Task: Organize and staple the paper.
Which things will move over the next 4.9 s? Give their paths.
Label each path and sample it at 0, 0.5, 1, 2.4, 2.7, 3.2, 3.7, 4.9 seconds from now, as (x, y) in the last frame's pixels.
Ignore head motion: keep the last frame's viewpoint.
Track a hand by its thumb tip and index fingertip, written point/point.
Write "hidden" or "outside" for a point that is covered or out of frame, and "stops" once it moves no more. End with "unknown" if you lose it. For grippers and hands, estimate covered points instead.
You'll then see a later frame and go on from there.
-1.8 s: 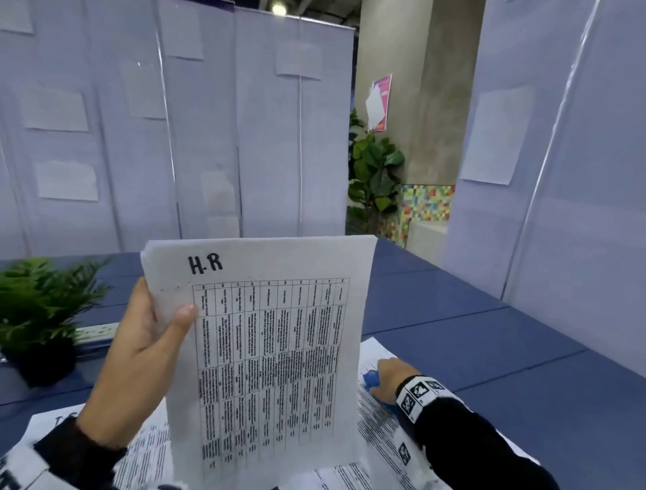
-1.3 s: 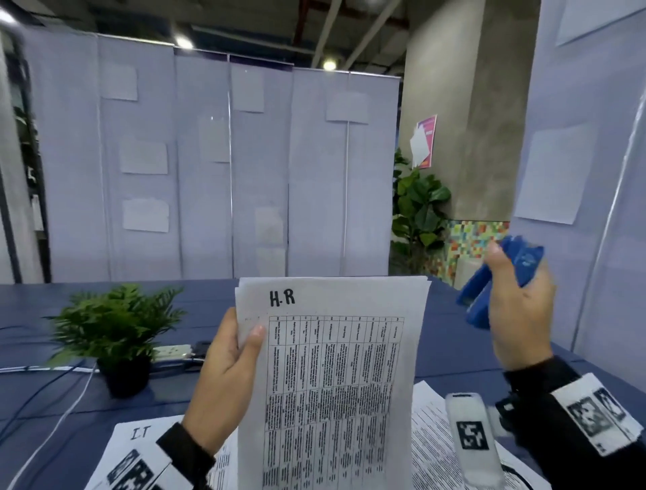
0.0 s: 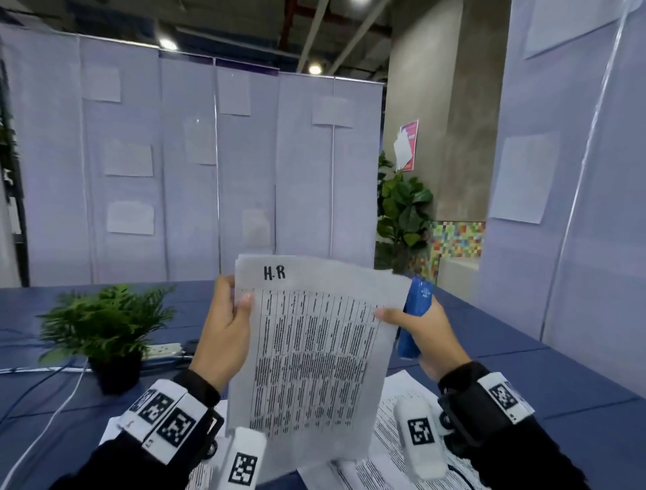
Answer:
blue stapler: (415, 315) (406, 340) (406, 354) (439, 338) (464, 251) (336, 256) (335, 257) (428, 436)
stack of printed sheets marked H.R: (313, 366) (315, 381) (322, 373) (337, 382) (334, 381) (320, 368) (327, 369) (329, 388)
left hand: (248, 287)/(253, 285) (267, 333)/(260, 321) (268, 340)/(267, 326) (276, 303)/(280, 289) (271, 299)/(279, 292) (288, 301)/(302, 300) (317, 311)/(318, 329) (269, 295)/(283, 279)
right hand: (375, 312)/(387, 294) (373, 342)/(393, 334) (368, 353)/(384, 337) (409, 319)/(420, 320) (482, 220)/(468, 221) (320, 225)/(327, 240) (328, 214)/(331, 246) (405, 434)/(422, 422)

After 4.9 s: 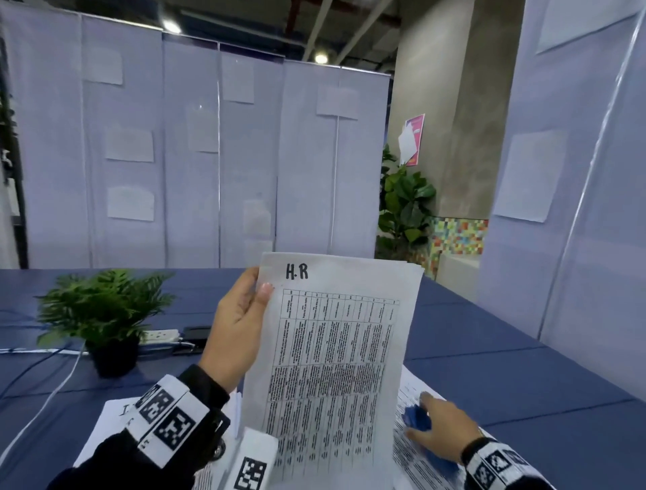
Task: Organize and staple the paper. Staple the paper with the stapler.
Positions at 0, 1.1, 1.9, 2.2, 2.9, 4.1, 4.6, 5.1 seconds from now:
blue stapler: (424, 429) (430, 450) (430, 450) (422, 451) (422, 430) (372, 471) (372, 476) (367, 475)
stack of printed sheets marked H.R: (328, 379) outside (135, 454) stops
second stack of printed sheets marked H.R: (424, 460) (424, 460) (424, 460) (424, 460) (409, 450) (389, 466) stops
left hand: (270, 283)/(285, 268) (101, 398)/(89, 408) (271, 391)/(275, 384) (324, 405)/(324, 392) (348, 398)/(359, 366) outside/(356, 439) stops
right hand: (401, 427)/(419, 415) outside (323, 445)/(329, 438) (400, 441)/(404, 419) (414, 434)/(402, 416) (358, 480)/(362, 472) (367, 489)/(364, 464) (359, 489)/(359, 459)

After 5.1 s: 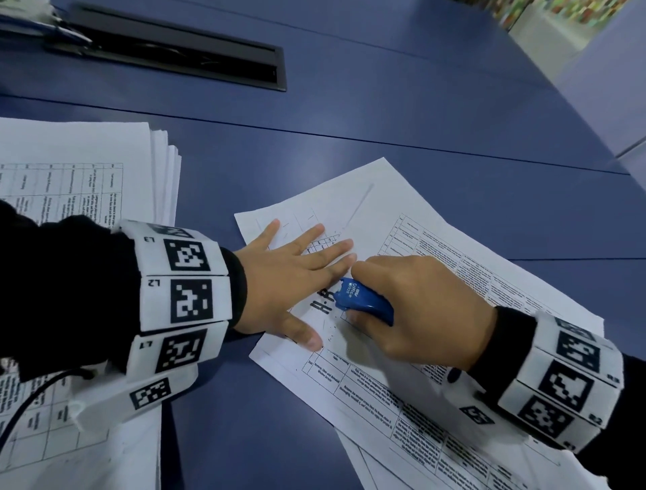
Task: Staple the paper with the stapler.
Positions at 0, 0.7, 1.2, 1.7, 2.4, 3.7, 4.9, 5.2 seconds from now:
blue stapler: (364, 301) (364, 299) (359, 294) (358, 303) (357, 293) (401, 259) (350, 341) (357, 331)
left hand: (327, 346)/(355, 254) (328, 346)/(355, 253) (328, 344)/(354, 256) (329, 346)/(356, 254) (330, 345)/(353, 258) (330, 345)/(350, 250) (320, 331)/(354, 267) (320, 330)/(353, 266)
right hand: (350, 321)/(364, 296) (356, 319)/(347, 299) (347, 310)/(347, 299) (354, 317)/(345, 299) (341, 308)/(339, 292) (384, 273)/(392, 265) (362, 348)/(367, 343) (338, 349)/(357, 337)

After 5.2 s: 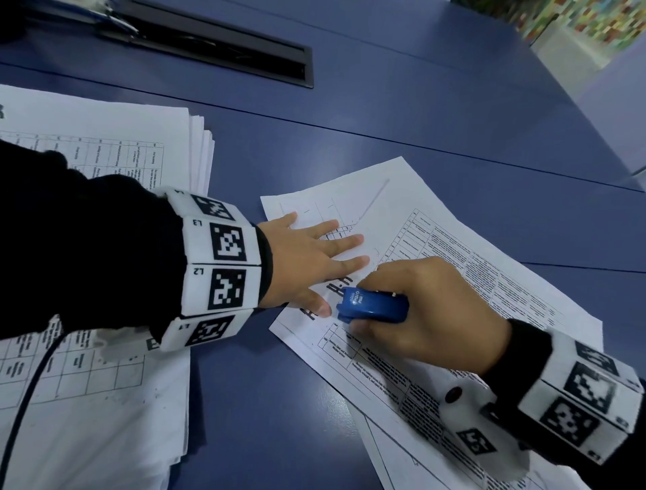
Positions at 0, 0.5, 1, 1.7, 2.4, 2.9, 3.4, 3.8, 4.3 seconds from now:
blue stapler: (372, 306) (371, 312) (368, 306) (360, 313) (376, 307) (413, 267) (448, 268) stops
left hand: (334, 310)/(368, 254) (333, 309)/(369, 254) (335, 308)/(370, 254) (334, 306)/(370, 254) (334, 309)/(368, 253) (333, 309)/(369, 254) (332, 312)/(367, 256) (332, 313)/(363, 263) (331, 314)/(348, 284)
right hand: (352, 325)/(369, 318) (348, 329)/(370, 321) (357, 324)/(377, 322) (364, 334)/(372, 320) (343, 310)/(362, 303) (393, 283)/(381, 245) (350, 300)/(339, 301) (350, 295)/(351, 303) (333, 297)/(339, 305)

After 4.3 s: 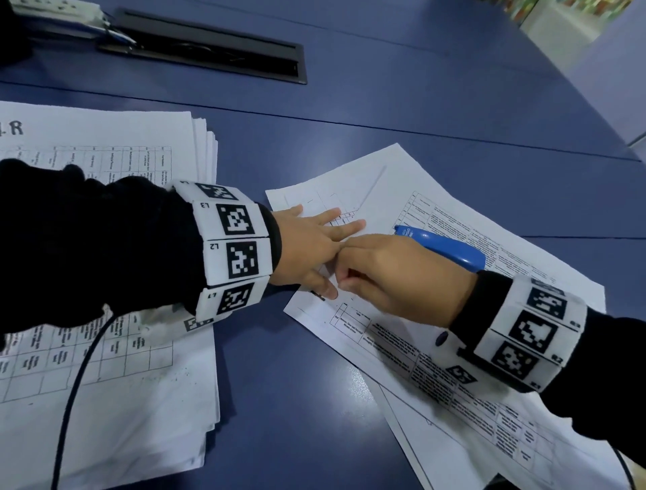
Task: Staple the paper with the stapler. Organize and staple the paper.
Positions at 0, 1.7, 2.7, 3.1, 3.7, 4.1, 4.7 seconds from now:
blue stapler: (442, 248) (442, 248) (442, 248) (442, 248) (442, 248) (442, 248) (488, 191)
second stack of printed sheets marked H.R: (454, 323) (454, 323) (454, 323) (454, 323) (454, 323) (473, 310) (463, 300)
left hand: (341, 294)/(355, 267) (339, 293)/(366, 232) unknown
right hand: (342, 279)/(348, 285) (397, 225)/(400, 241) unknown

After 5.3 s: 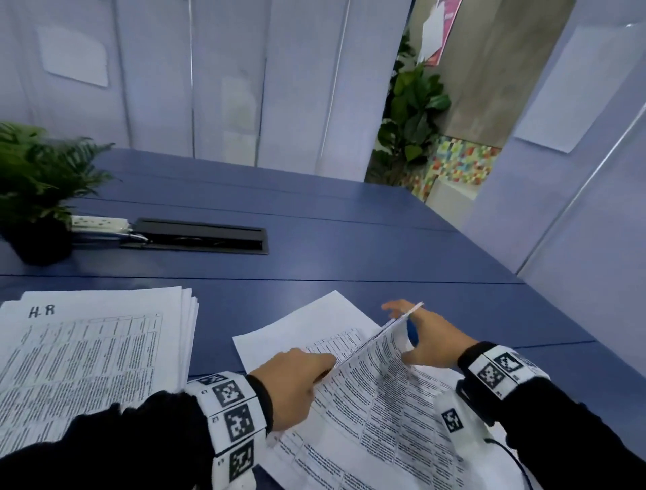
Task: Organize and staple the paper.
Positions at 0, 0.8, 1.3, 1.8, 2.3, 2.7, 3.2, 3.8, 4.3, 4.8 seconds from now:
blue stapler: (412, 331) hidden hidden hidden hidden hidden (412, 327) (455, 223) (432, 87) (355, 41)
second stack of printed sheets marked H.R: (389, 409) (349, 207) (308, 238) (306, 234) (304, 250) (294, 290) (289, 307) (277, 311) (287, 315) (295, 288)
left hand: (308, 374)/(315, 379) (302, 125)/(305, 96) (258, 168)/(225, 138) (239, 154)/(231, 125) (235, 152)/(237, 123) (238, 202)/(233, 169) (235, 209)/(230, 172) (224, 200)/(226, 166) (236, 201)/(246, 159) (290, 207)/(315, 180)
right hand: (398, 357)/(381, 319) (400, 189)/(408, 153) (372, 216)/(383, 189) (384, 210)/(396, 171) (385, 222)/(402, 175) (387, 260)/(390, 240) (413, 329)/(429, 315) (434, 231)/(448, 230) (380, 43)/(402, 59) outside/(323, 43)

